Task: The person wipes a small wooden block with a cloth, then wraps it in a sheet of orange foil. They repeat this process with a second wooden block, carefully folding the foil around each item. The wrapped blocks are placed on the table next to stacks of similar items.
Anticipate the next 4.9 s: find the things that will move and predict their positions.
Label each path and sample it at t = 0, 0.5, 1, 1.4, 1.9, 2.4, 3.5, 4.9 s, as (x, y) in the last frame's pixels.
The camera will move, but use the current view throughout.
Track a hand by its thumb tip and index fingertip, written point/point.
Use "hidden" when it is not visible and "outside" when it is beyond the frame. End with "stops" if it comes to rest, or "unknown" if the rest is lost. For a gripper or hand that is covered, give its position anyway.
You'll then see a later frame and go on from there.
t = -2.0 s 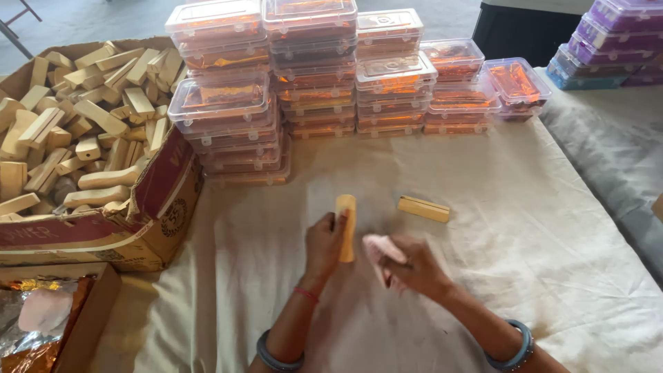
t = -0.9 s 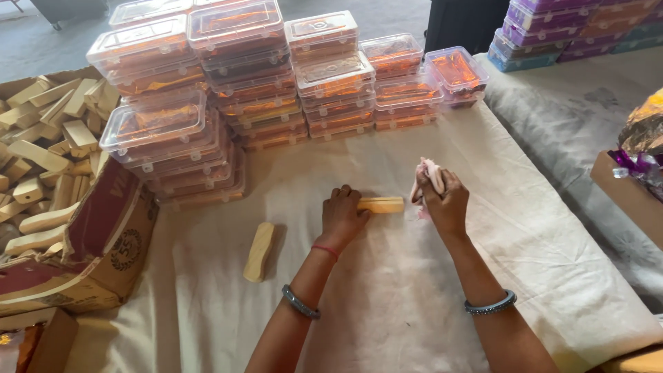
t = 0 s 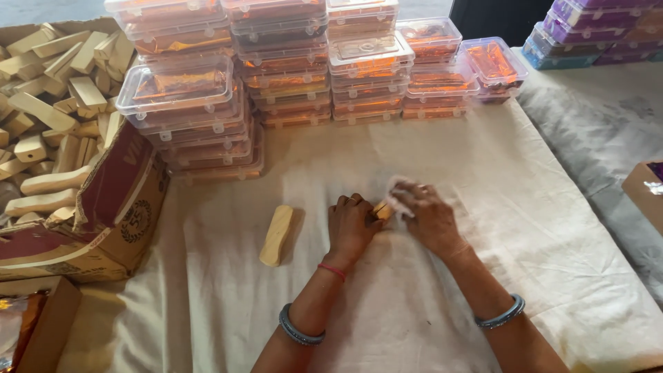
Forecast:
slotted light wooden block: (381, 210) (381, 209) (384, 204) (382, 204) (386, 193) (378, 206) (374, 206) (361, 200)
pale pink cloth: (399, 196) (397, 194) (406, 192) (403, 192) (380, 210) (399, 195) (396, 199) (397, 202)
left hand: (384, 221)/(373, 215) (381, 219)/(374, 216) (374, 205)/(368, 211) (383, 221)/(378, 197) (369, 215)/(370, 205) (381, 213)/(378, 193) (378, 201)/(375, 192) (367, 195)/(359, 188)
right hand: (405, 211)/(388, 195) (401, 214)/(389, 192) (405, 206)/(401, 181) (402, 206)/(399, 181) (383, 227)/(369, 207) (401, 209)/(395, 184) (400, 212)/(393, 186) (398, 215)/(392, 190)

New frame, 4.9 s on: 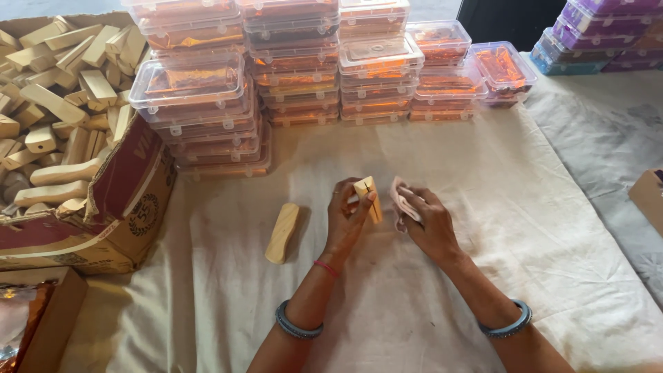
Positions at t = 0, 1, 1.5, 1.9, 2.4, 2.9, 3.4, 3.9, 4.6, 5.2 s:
slotted light wooden block: (369, 199) (378, 224) (367, 210) (356, 200) (368, 198) (372, 214) (371, 199) (368, 206) (355, 204) (364, 211)
pale pink cloth: (403, 202) (397, 203) (390, 203) (369, 230) (378, 229) (392, 201) (369, 228) (377, 216) (383, 213) (384, 208)
left hand: (374, 194)/(365, 187) (390, 210)/(396, 198) (355, 184)/(381, 201) (337, 182)/(364, 192) (361, 188)/(367, 177) (360, 186)/(382, 184) (344, 185)/(371, 180) (353, 183)/(383, 191) (344, 186)/(363, 190) (363, 192)/(378, 197)
right hand: (404, 215)/(399, 190) (400, 214)/(392, 196) (397, 221)/(382, 192) (385, 252)/(359, 236) (382, 242)/(373, 238) (389, 219)/(386, 199) (377, 249)/(360, 236) (386, 234)/(370, 218) (389, 231)/(375, 219) (393, 227)/(376, 210)

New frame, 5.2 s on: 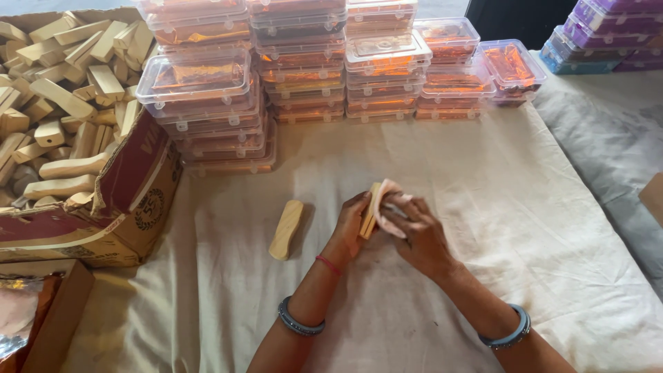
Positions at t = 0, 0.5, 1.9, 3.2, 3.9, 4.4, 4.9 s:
slotted light wooden block: (370, 210) (363, 200) (380, 194) (362, 202) (361, 200) (367, 198) (381, 214)
pale pink cloth: (390, 207) (371, 235) (377, 222) (373, 231) (371, 228) (381, 222) (400, 208)
left hand: (369, 191)/(384, 196) (354, 183)/(363, 182) (355, 184)/(386, 202) (352, 185)/(364, 185) (349, 183)/(362, 185) (358, 188)/(373, 191) (379, 194)/(393, 199)
right hand: (398, 227)/(381, 209) (382, 255)/(365, 248) (387, 241)/(371, 226) (387, 250)/(366, 241) (386, 246)/(365, 239) (392, 237)/(376, 227) (406, 221)/(397, 208)

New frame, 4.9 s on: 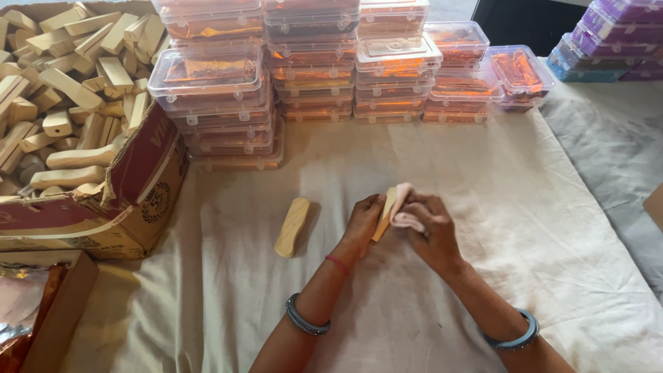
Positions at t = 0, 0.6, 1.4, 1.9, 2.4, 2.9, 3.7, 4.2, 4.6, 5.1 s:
slotted light wooden block: (384, 214) (385, 195) (386, 212) (367, 198) (366, 202) (376, 205) (383, 194) (386, 221) (386, 224) (379, 211)
pale pink cloth: (404, 208) (385, 222) (409, 204) (375, 230) (390, 223) (397, 218) (381, 223) (412, 208) (412, 206) (389, 232)
left hand: (383, 195)/(396, 200) (374, 190)/(389, 194) (384, 195)/(399, 202) (357, 188)/(373, 196) (353, 190)/(365, 180) (365, 186)/(378, 183) (357, 185)/(386, 199) (390, 198)/(402, 212) (395, 196)/(402, 210) (376, 188)/(390, 193)
right hand: (410, 221)/(402, 209) (390, 240)/(382, 230) (411, 213)/(407, 189) (385, 251)/(367, 240) (397, 239)/(387, 228) (401, 234)/(394, 220) (389, 244)/(373, 229) (409, 213)/(408, 196) (410, 211)/(411, 193) (387, 240)/(385, 230)

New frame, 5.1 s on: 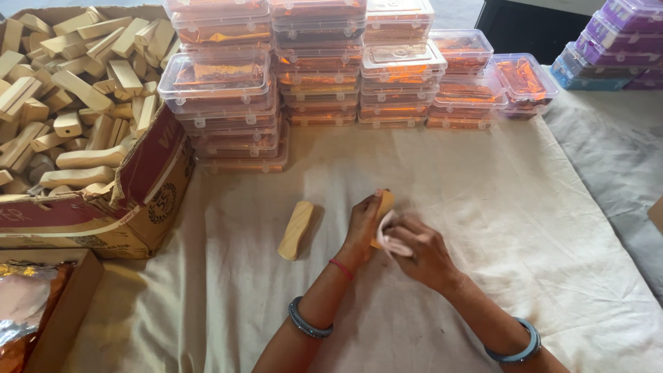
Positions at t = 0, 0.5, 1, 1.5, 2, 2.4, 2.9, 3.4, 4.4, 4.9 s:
slotted light wooden block: (382, 213) (388, 227) (377, 235) (370, 214) (368, 213) (368, 212) (374, 212) (395, 227) (384, 218) (380, 211)
pale pink cloth: (392, 234) (411, 213) (393, 224) (399, 222) (380, 239) (385, 243) (393, 237) (418, 223) (414, 230) (389, 232)
left hand: (379, 191)/(393, 196) (387, 194)/(405, 198) (382, 191)/(398, 200) (362, 190)/(371, 185) (358, 190)/(368, 189) (355, 190)/(367, 191) (367, 190)/(377, 196) (409, 216)/(408, 197) (380, 193)/(396, 209) (374, 193)/(388, 202)
right hand: (390, 242)/(388, 232) (401, 225)/(404, 208) (388, 242)/(385, 220) (401, 234)/(400, 215) (382, 253)/(376, 244) (384, 252)/(383, 241) (394, 241)/(392, 232) (415, 223)/(417, 209) (416, 218)/(416, 202) (393, 245)/(382, 225)

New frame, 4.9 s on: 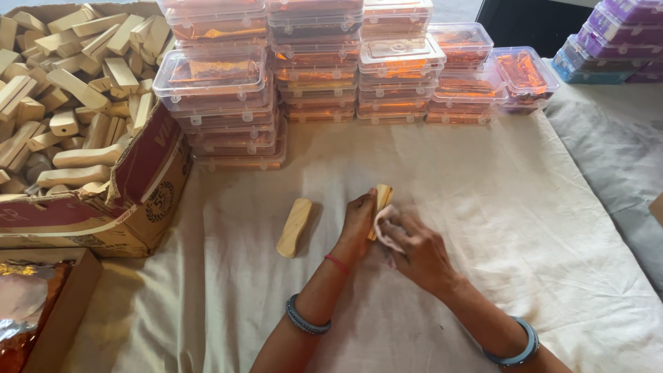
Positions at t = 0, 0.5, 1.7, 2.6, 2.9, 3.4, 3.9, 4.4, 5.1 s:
slotted light wooden block: (379, 208) (382, 216) (390, 222) (376, 205) (367, 204) (338, 210) (341, 210) (363, 218) (360, 212)
pale pink cloth: (388, 229) (398, 223) (415, 235) (388, 248) (419, 226) (465, 213) (447, 210) (493, 211) (461, 189)
left hand: (374, 190)/(387, 200) (380, 192)/(393, 205) (396, 199)/(403, 215) (365, 186)/(375, 205) (367, 182)/(362, 206) (351, 194)/(333, 209) (352, 195)/(334, 208) (375, 203)/(356, 211) (367, 218)/(360, 193)
right hand: (392, 242)/(381, 222) (402, 230)/(392, 210) (412, 209)/(412, 215) (381, 248)/(383, 240) (416, 216)/(420, 207) (468, 194)/(475, 189) (440, 211)/(443, 201) (487, 209)/(487, 201) (457, 207)/(457, 191)

